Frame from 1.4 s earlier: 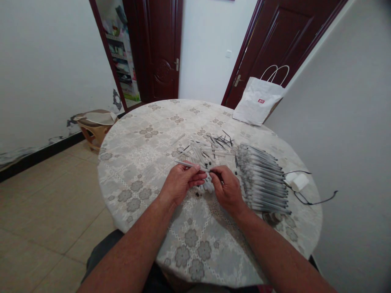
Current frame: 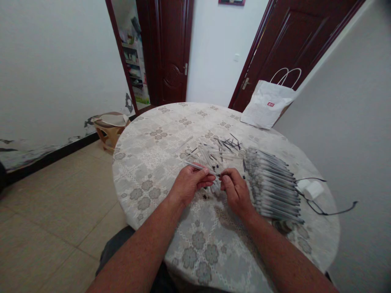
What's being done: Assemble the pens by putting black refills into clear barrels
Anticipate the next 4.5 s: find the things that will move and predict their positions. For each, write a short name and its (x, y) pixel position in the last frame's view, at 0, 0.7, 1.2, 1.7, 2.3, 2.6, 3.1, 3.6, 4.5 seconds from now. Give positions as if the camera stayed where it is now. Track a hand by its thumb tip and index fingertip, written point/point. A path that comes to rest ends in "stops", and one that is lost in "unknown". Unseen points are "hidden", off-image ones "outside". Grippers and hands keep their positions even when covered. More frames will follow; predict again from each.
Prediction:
clear pen barrel: (200, 168) (201, 169) (201, 169) (203, 170) (227, 157) (226, 158) (225, 160) (211, 167) (203, 168)
left hand: (210, 170)/(206, 170) (211, 170)/(207, 172) (212, 171)/(207, 173) (214, 172)/(210, 175) (207, 190)/(211, 184) (210, 191)/(212, 187) (204, 167)/(204, 169) (196, 157)/(196, 158) (192, 154)/(192, 158)
right hand: (223, 177)/(221, 180) (220, 179)/(220, 181) (221, 177)/(220, 188) (219, 180)/(217, 183) (237, 170)/(234, 168) (236, 171)/(232, 169) (235, 172)/(231, 169) (227, 178)/(223, 177) (215, 182)/(212, 178)

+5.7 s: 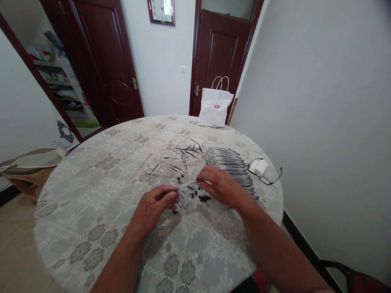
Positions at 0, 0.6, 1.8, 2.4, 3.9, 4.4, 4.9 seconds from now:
clear pen barrel: (189, 185) (226, 162) hidden hidden hidden hidden hidden
clear pen barrel: hidden hidden hidden (172, 187) (161, 189) (169, 190) (148, 184)
black pen refill: hidden hidden hidden (178, 189) (191, 187) (175, 190) hidden
left hand: (176, 194)/(177, 191) (160, 184)/(160, 185) (158, 187)/(160, 187) (159, 187)/(160, 188) (159, 185)/(157, 188) (169, 189)/(168, 191) (146, 183)/(148, 183)
right hand: (201, 183)/(199, 183) (234, 164)/(230, 163) (186, 190)/(186, 191) (184, 197)/(184, 197) (179, 193)/(180, 189) (189, 182)/(181, 185) (193, 179)/(192, 177)

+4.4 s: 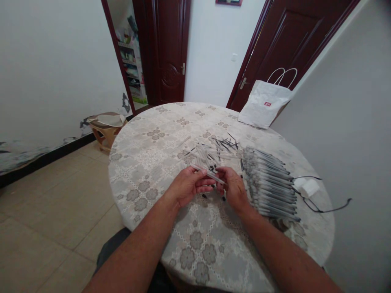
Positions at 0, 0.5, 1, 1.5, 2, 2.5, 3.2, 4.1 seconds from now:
clear pen barrel: (206, 173) (189, 161) (189, 162) (187, 162) (197, 166) (198, 166) stops
small black pen tip: hidden (204, 196) (204, 196) (202, 195) (215, 173) stops
left hand: (208, 172)/(206, 173) (187, 159)/(189, 160) (191, 161)/(190, 161) (193, 160)/(190, 163) (202, 164)/(197, 165) (203, 165)/(198, 166) (205, 167)/(201, 167) (206, 167)/(201, 168)
right hand: (228, 172)/(217, 172) (229, 170)/(227, 169) (220, 186)/(217, 184) (204, 198)/(205, 199) (218, 176)/(218, 174) (216, 177)/(217, 174) (219, 174)/(217, 180) (218, 178)/(218, 176)

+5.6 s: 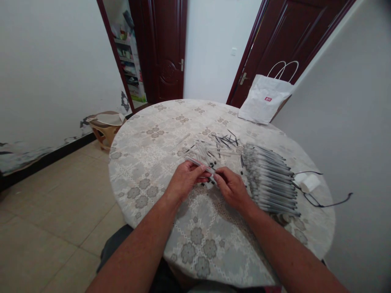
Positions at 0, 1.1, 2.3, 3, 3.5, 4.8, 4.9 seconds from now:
clear pen barrel: (202, 166) (213, 157) (206, 164) (210, 158) (210, 159) (204, 164) (200, 163)
left hand: (206, 165)/(204, 167) (203, 181)/(205, 181) (189, 155)/(188, 155) (191, 155)/(192, 153) (192, 158)/(193, 153) (190, 155)/(188, 153) (189, 155)/(187, 154)
right hand: (216, 176)/(215, 178) (227, 169)/(227, 168) (223, 173)/(223, 172) (227, 170)/(227, 169) (227, 170)/(227, 169) (219, 177)/(215, 172) (217, 178)/(213, 173)

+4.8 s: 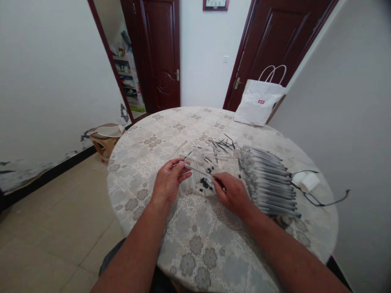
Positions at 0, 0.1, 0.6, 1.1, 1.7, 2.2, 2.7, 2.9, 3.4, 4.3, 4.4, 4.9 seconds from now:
clear pen barrel: (199, 171) (196, 170) (198, 170) (201, 170) (205, 175) (257, 166) (264, 165) (263, 164) hidden hidden hidden hidden
left hand: (184, 163)/(183, 161) (184, 162)/(183, 162) (187, 162)/(185, 163) (189, 163)/(187, 164) (198, 169)/(197, 167) (196, 169)/(193, 169) (188, 166)/(186, 166) (187, 166)/(185, 165) (184, 167)/(183, 166) (186, 169)/(187, 170) (190, 170)/(191, 172) (188, 166)/(186, 171)
right hand: (215, 183)/(211, 178) (213, 184)/(209, 179) (214, 182)/(210, 179) (217, 177)/(218, 179) (214, 182)/(213, 185) (261, 171)/(257, 170) (272, 170)/(267, 168) (273, 170)/(267, 167) (227, 182)/(223, 180) (204, 185)/(201, 183) (204, 184)/(200, 181) (221, 172)/(220, 170)

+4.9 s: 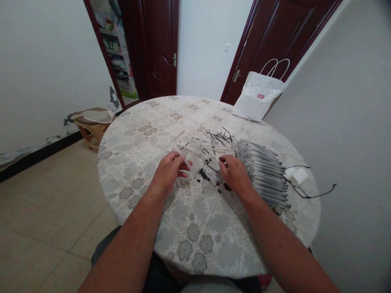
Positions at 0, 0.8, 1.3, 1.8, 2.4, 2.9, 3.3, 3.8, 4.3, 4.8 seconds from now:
clear pen barrel: (185, 160) (187, 161) (189, 162) (191, 163) (192, 162) (190, 163) (201, 168) (181, 157) (187, 159) (189, 159)
black pen refill: hidden (211, 157) (222, 167) (223, 168) (226, 171) (215, 167) (208, 170) hidden hidden hidden
small black pen tip: hidden hidden hidden hidden hidden hidden hidden (207, 176) (208, 164) (207, 166)
left hand: (188, 156)/(186, 161) (192, 160)/(188, 161) (190, 159)/(190, 161) (191, 161)/(190, 162) (192, 161)/(192, 163) (191, 159)/(187, 162) (200, 166)/(200, 166) (185, 156)/(185, 157) (194, 159)/(190, 159) (196, 161)/(192, 159)
right hand: (220, 164)/(218, 162) (213, 166)/(212, 160) (208, 170)/(208, 168) (209, 169)/(209, 167) (209, 171)/(209, 169) (230, 161)/(223, 159) (218, 164)/(207, 162) (210, 181)/(209, 180) (210, 168)/(209, 167) (208, 169)/(209, 167)

